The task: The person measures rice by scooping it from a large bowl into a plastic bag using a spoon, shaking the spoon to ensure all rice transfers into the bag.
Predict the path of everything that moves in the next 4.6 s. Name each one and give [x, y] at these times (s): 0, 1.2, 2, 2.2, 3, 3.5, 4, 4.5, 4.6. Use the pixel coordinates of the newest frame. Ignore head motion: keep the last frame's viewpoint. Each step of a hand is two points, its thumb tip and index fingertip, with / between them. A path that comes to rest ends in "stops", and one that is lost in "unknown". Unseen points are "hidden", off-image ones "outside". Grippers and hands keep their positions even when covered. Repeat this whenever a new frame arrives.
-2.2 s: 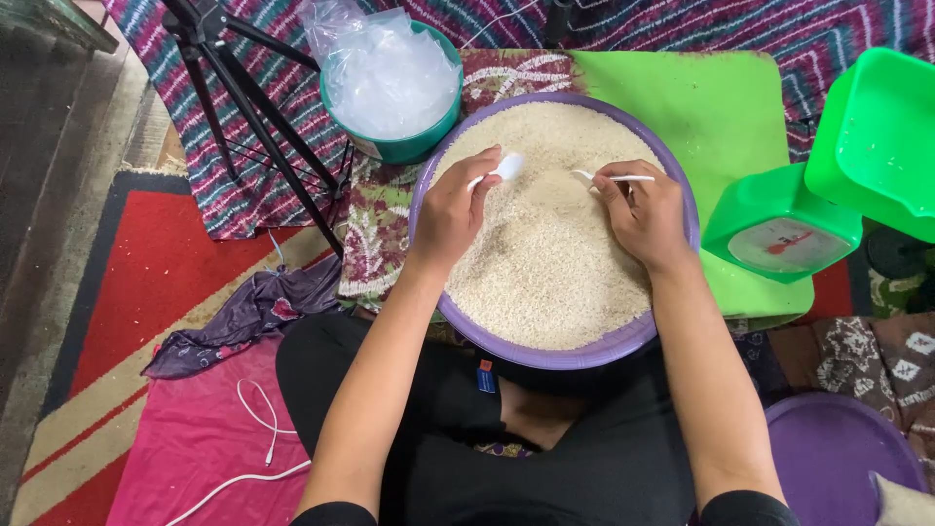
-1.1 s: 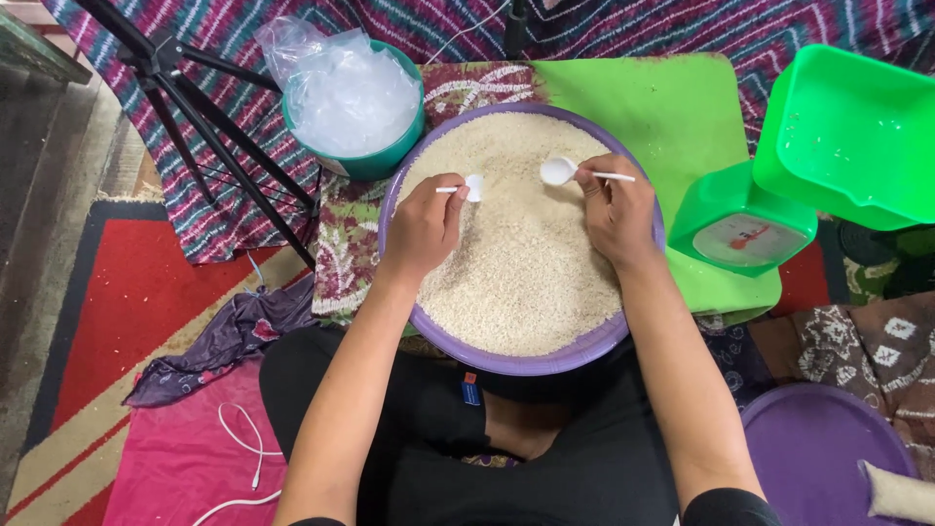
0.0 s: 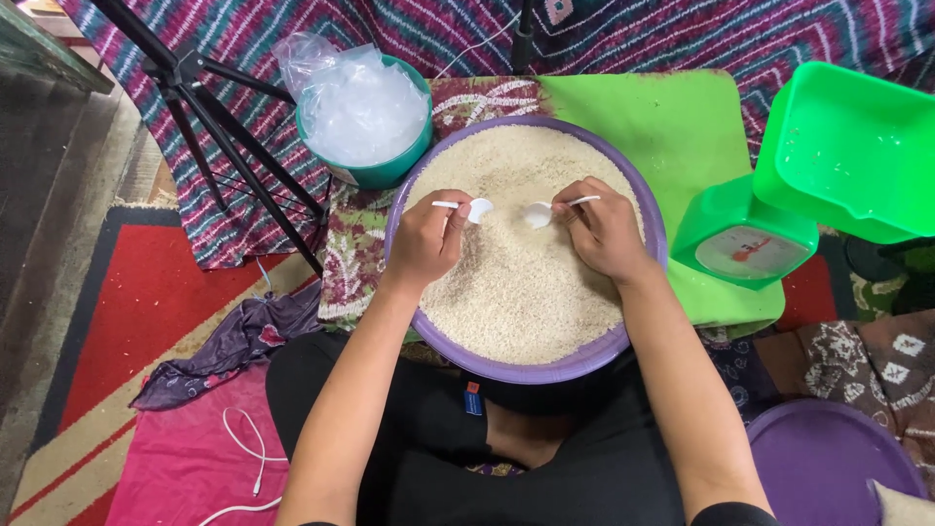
white plastic spoon: [560, 206] [567, 202] [578, 190] [564, 204] [572, 193] [571, 204] [577, 194] [568, 201] [567, 205]
right hand: [555, 202]/[554, 208] [560, 197]/[560, 202] [572, 185]/[570, 187] [553, 204]/[553, 207] [569, 190]/[567, 193] [562, 201]/[560, 205] [569, 190]/[569, 192] [553, 203]/[557, 206] [552, 202]/[554, 208]

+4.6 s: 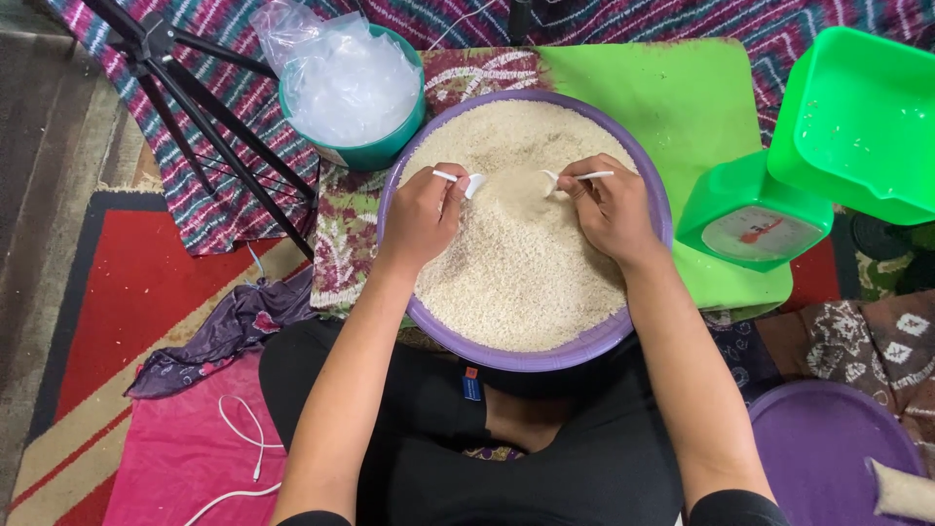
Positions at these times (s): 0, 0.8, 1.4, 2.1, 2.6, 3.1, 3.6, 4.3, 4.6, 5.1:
white plastic spoon: [576, 178] [575, 176] [567, 180] [570, 174] [565, 177] [582, 167] [563, 201] [577, 173] [582, 177] [569, 183]
right hand: [559, 175]/[561, 181] [564, 173]/[564, 175] [559, 180]/[556, 181] [565, 170]/[566, 172] [556, 179]/[558, 180] [567, 169]/[570, 172] [551, 198]/[554, 201] [559, 172]/[566, 176] [572, 171]/[572, 177] [561, 179]/[559, 186]

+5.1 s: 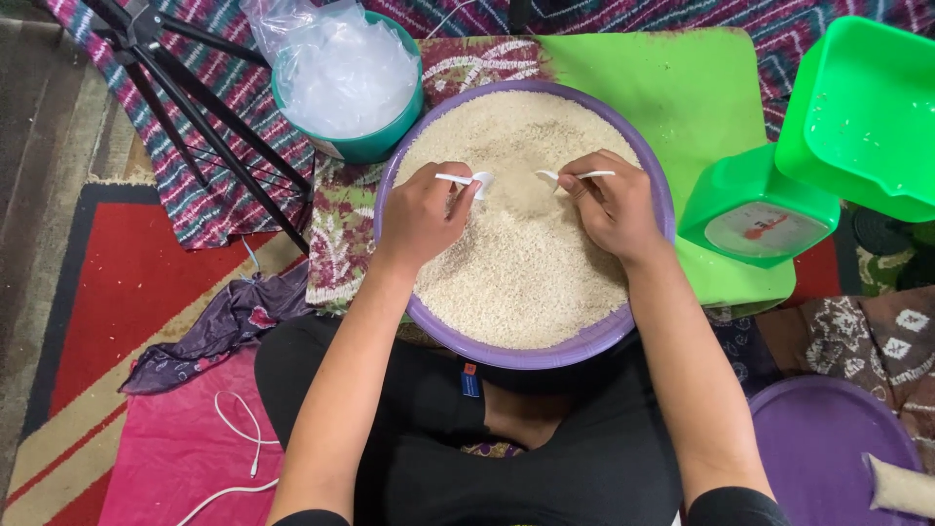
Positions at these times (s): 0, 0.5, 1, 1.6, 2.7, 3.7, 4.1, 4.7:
white plastic spoon: [466, 180] [466, 180] [465, 182] [458, 199] [451, 206] [474, 226] [482, 226] [483, 230]
white plastic spoon: [573, 177] [567, 183] [579, 171] [591, 203] [584, 210] [582, 218] [582, 233] [583, 221]
left hand: [473, 185]/[467, 180] [475, 185]/[467, 177] [477, 187]/[469, 182] [471, 202]/[464, 199] [463, 212]/[457, 206] [481, 224]/[483, 220] [483, 226]/[486, 222] [485, 226]/[490, 221]
right hand: [564, 173]/[562, 180] [564, 181]/[558, 184] [575, 160]/[575, 168] [587, 198]/[584, 198] [582, 203]/[579, 205] [565, 215]/[568, 218] [575, 226]/[572, 230] [566, 220]/[570, 224]

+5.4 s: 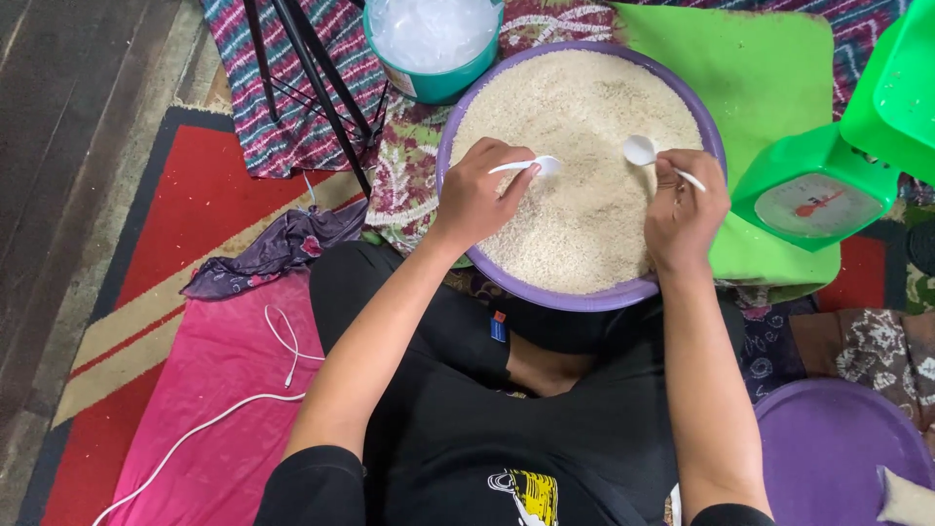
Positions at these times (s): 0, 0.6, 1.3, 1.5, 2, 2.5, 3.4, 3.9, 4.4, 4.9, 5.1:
white plastic spoon: [527, 165] [532, 162] [510, 136] [505, 134] [509, 137] [510, 132] stops
white plastic spoon: [662, 164] [640, 169] [666, 168] [669, 166] [679, 160] [662, 164] [651, 164] [725, 155] stops
small clear plastic bag: hidden hidden hidden hidden hidden hidden hidden [572, 146] [589, 204] [590, 192] [588, 180]
left hand: [532, 164]/[534, 160] [535, 165]/[536, 161] [516, 147]/[497, 121] [518, 143]/[491, 124] [502, 136]/[485, 142] [495, 133]/[484, 133] [441, 8]/[444, 6] [561, 141]/[558, 141] [568, 198]/[568, 198] [575, 170]/[565, 160] [594, 187]/[570, 159]
right hand: [656, 157]/[653, 160] [631, 165]/[632, 171] [658, 161]/[651, 170] [661, 159]/[654, 169] [662, 159]/[662, 159] [641, 166]/[637, 166] [638, 187]/[654, 155] [628, 182]/[653, 160] [626, 192]/[621, 189] [624, 175]/[629, 165] [617, 169]/[629, 155]

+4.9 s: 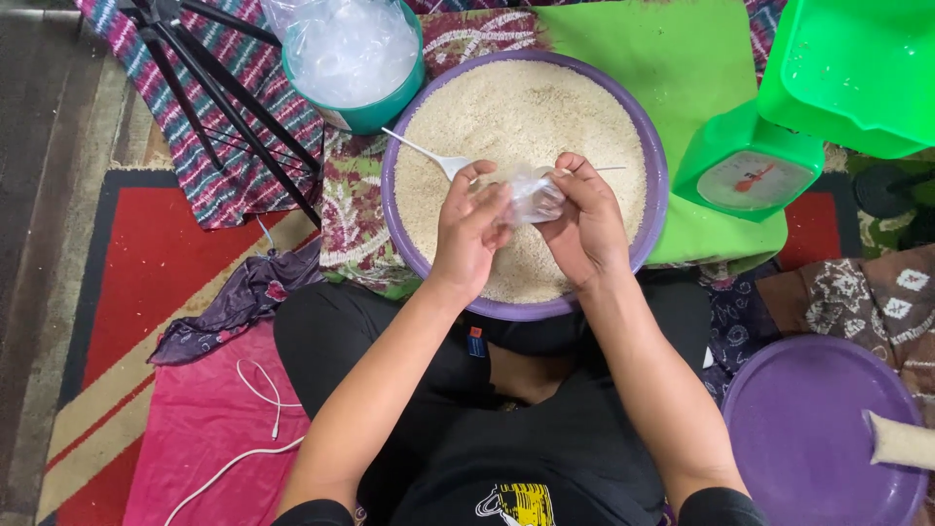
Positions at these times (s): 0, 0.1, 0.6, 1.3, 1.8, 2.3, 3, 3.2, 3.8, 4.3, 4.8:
small clear plastic bag: [527, 197] [523, 186] [516, 183] [517, 183] [514, 181] [513, 178] [520, 175] stops
left hand: [506, 181]/[498, 170] [529, 193]/[502, 168] [491, 183]/[490, 175] [504, 182]/[497, 184] [497, 184]/[491, 184] [510, 182]/[496, 185] [504, 188]/[490, 180] [508, 186]/[495, 183] [519, 189]/[503, 188] [515, 182]/[504, 184] [515, 181]/[504, 185]
right hand: [557, 175]/[562, 164] [548, 172]/[559, 155] [545, 179]/[549, 155] [534, 190]/[536, 177] [536, 189]/[540, 184] [535, 182]/[540, 175] [551, 177]/[549, 171] [545, 177]/[548, 171] [544, 185]/[550, 178] stops

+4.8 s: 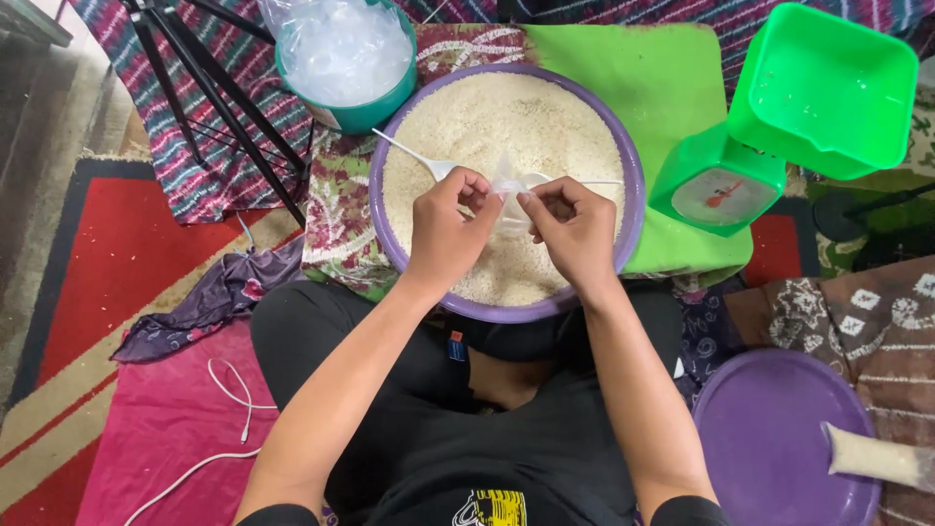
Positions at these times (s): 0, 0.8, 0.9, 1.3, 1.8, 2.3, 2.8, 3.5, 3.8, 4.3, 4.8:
small clear plastic bag: [508, 193] [513, 197] [511, 196] [512, 200] [515, 190] [514, 197] [517, 200] [519, 200] [528, 211] [520, 232] [505, 248]
left hand: [499, 195]/[488, 198] [498, 195]/[493, 196] [496, 191]/[490, 193] [498, 197]/[492, 195] [491, 189]/[484, 181] [498, 187]/[489, 183] [506, 193]/[498, 167] [507, 214]/[499, 212] [517, 230]/[502, 241] [508, 225]/[509, 238] [499, 227]/[492, 233]
right hand: [527, 199]/[529, 198] [530, 194]/[532, 197] [532, 192]/[535, 196] [533, 197]/[533, 199] [537, 181]/[543, 174] [533, 190]/[541, 184] [539, 193]/[542, 185] [544, 193]/[551, 187] [560, 195]/[560, 181] [525, 217]/[513, 214] [522, 236]/[522, 234]

